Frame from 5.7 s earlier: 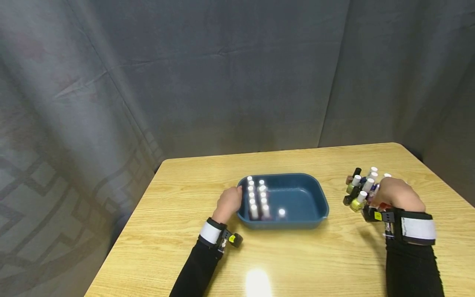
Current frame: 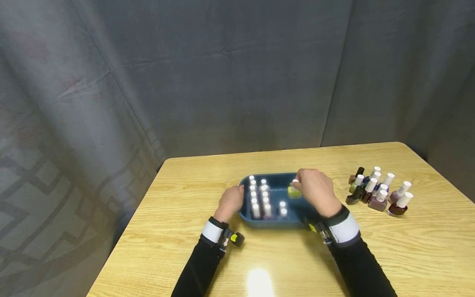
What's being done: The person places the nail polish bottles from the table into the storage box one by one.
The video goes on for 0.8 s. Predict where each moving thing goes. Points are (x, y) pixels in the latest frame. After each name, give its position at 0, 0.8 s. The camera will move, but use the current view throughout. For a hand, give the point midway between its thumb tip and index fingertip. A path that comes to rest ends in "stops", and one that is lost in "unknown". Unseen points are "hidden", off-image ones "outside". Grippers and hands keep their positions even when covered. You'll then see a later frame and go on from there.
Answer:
yellow nail polish bottle: (294, 190) (279, 201)
right hand: (299, 187) (284, 201)

